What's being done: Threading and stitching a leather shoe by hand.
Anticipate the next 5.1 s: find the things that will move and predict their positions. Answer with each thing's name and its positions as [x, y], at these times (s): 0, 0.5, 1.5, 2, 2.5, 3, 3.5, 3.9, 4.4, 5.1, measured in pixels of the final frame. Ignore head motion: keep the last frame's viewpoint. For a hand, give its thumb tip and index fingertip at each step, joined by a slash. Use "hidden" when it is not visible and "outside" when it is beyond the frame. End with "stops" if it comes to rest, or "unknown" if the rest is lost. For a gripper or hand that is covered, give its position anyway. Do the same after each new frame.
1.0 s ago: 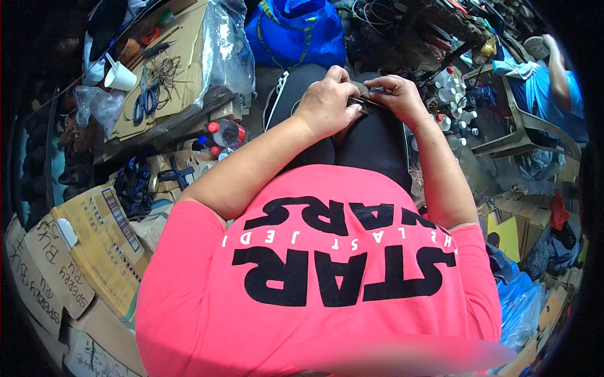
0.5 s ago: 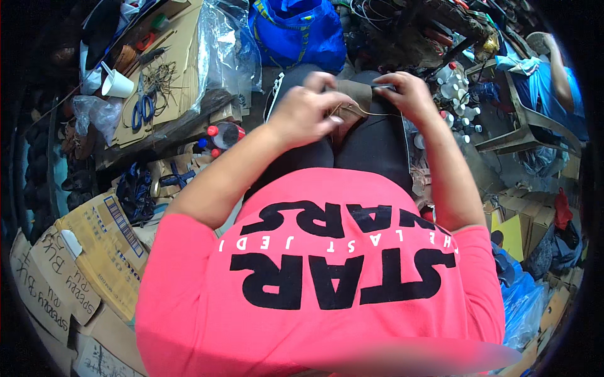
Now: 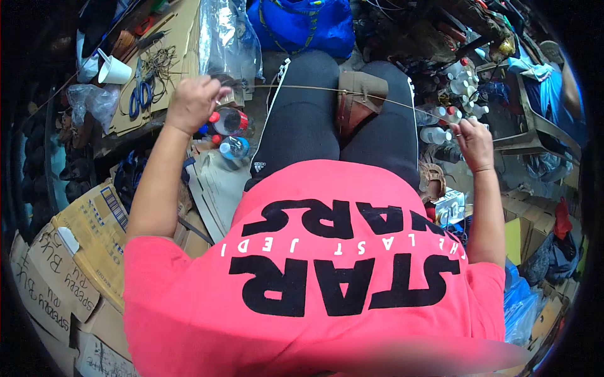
brown leather shoe: [359, 100] [363, 97] [372, 106] stops
tan stitching thread: [359, 92] [374, 98] [374, 109] stops
left hand: [225, 85]/[215, 86] [353, 79]/[353, 52] [362, 98]/[365, 73] stops
right hand: [455, 122]/[465, 129] [444, 126]/[447, 116] [413, 103]/[405, 90] [393, 114]/[391, 108] [394, 111]/[384, 104] [392, 111]/[384, 104] [390, 110]/[384, 103] [392, 111]/[389, 103] stops

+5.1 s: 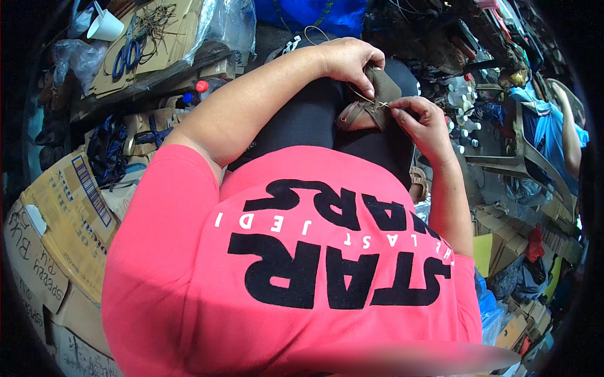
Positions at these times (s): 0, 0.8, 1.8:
tan stitching thread: [379, 105] [367, 100] [363, 100]
left hand: [367, 94]/[376, 70] [358, 72]/[370, 60] [347, 92]/[354, 91]
right hand: [396, 112]/[394, 106] [387, 111]/[385, 101] [392, 112]/[378, 98]

